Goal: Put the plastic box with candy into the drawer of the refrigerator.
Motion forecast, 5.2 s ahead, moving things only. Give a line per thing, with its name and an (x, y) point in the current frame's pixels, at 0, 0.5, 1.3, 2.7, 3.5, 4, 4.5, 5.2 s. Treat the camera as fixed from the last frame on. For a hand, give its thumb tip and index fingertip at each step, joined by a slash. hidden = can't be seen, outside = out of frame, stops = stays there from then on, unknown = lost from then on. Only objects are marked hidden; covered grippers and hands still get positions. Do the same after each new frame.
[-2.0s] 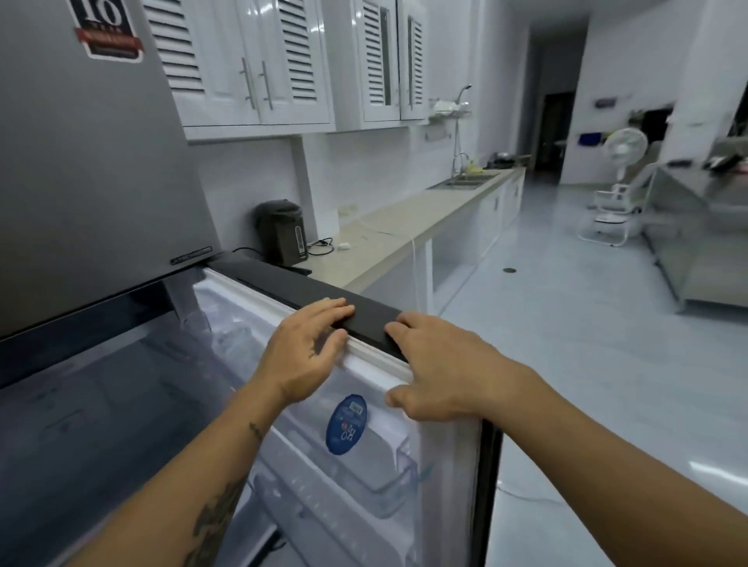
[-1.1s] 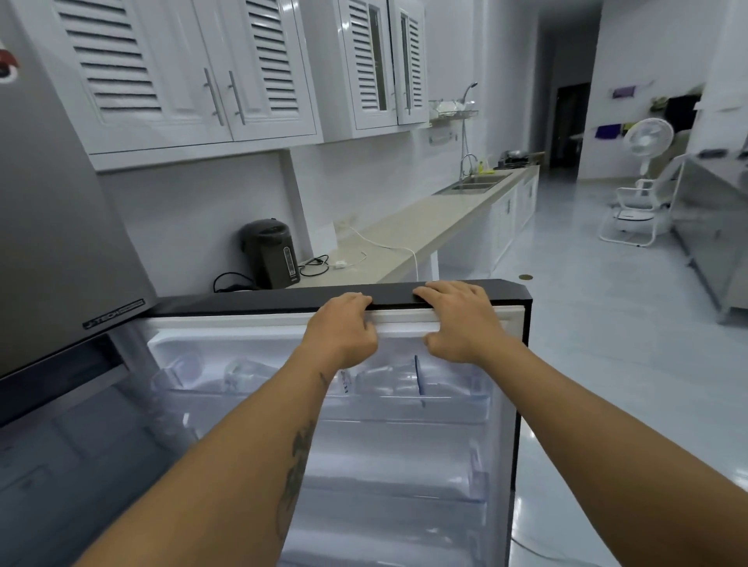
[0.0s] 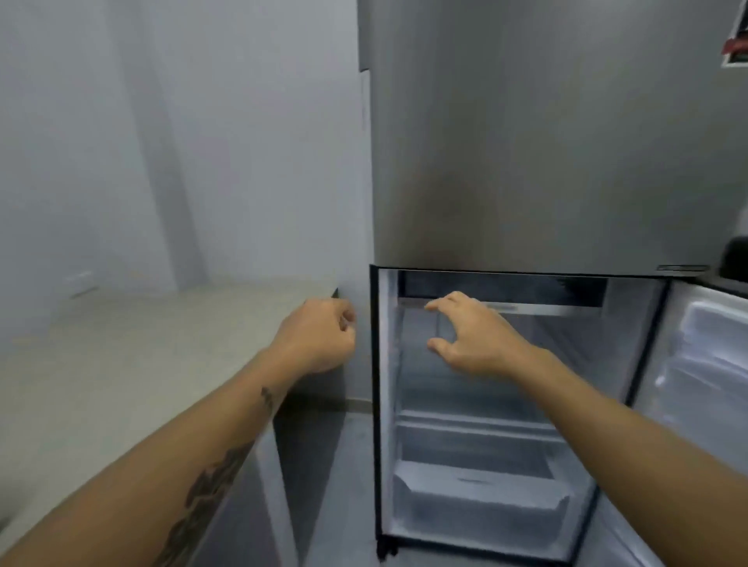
clear plastic box of candy: hidden outside outside outside (203, 514) (440, 433) (462, 394) (443, 380)
left hand: (349, 323)/(356, 319) outside/(17, 378) outside outside (61, 549)/(58, 514) (378, 408)/(377, 389) (418, 367)/(421, 357) (408, 366)/(406, 358)
right hand: (428, 340)/(428, 304) (140, 355)/(139, 324) outside (66, 476)/(68, 449) (284, 467)/(267, 439) (503, 406)/(491, 380) (505, 382)/(496, 371) (480, 371)/(479, 360)

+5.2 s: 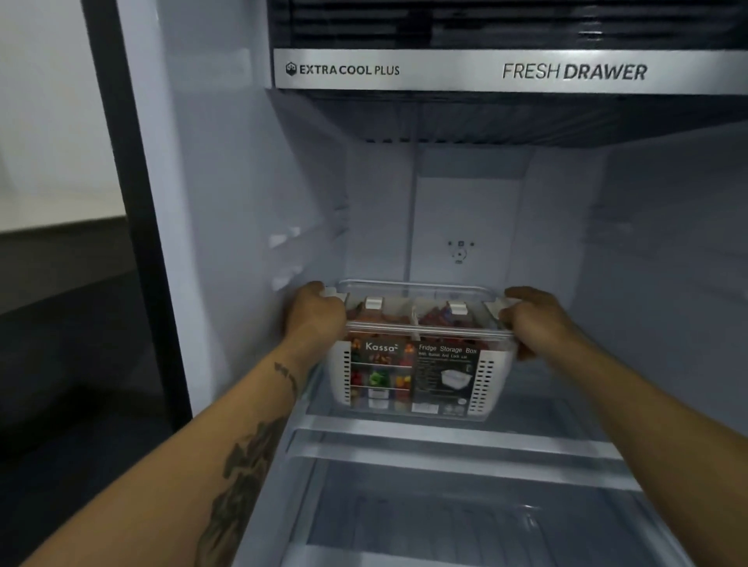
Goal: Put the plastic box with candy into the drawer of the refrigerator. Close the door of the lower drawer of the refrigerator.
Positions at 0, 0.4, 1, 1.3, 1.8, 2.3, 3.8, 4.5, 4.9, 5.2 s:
clear plastic box of candy: (417, 353) (417, 348) (406, 328) (402, 321) (410, 328) stops
left hand: (330, 303)/(328, 290) (357, 304)/(351, 277) (371, 367)/(373, 303) (369, 345)/(375, 281) (392, 348)/(408, 340) unknown
right hand: (505, 315)/(499, 294) (475, 313)/(474, 281) (436, 362)/(430, 298) (431, 345)/(425, 288) (525, 382)/(517, 324) unknown

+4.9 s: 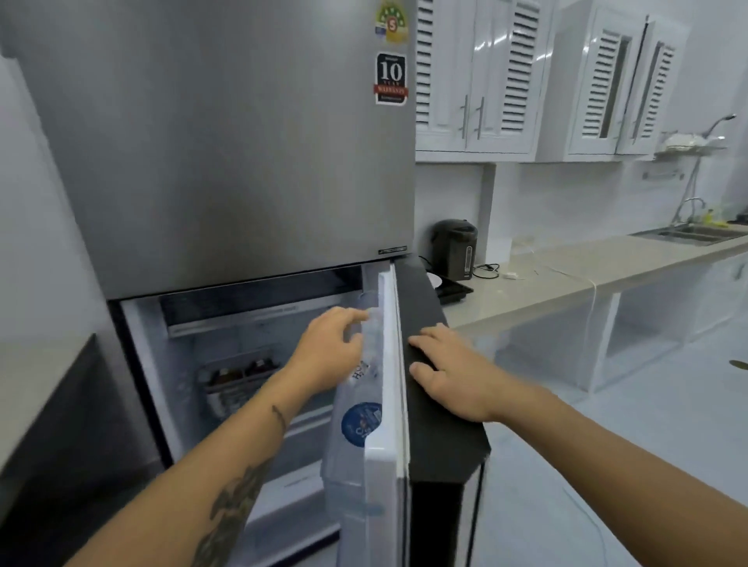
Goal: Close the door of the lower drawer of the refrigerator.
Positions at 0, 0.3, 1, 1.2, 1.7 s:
lower refrigerator door: (403, 444) (350, 449) (312, 375) (303, 368) (290, 375)
left hand: (355, 334)/(366, 316) (191, 364)/(201, 348) (93, 351)/(85, 336) (114, 343)/(85, 318) (120, 336)/(100, 318)
right hand: (407, 358)/(406, 338) (292, 361)/(277, 370) (207, 365)/(187, 326) (218, 357)/(195, 317) (207, 356)/(183, 321)

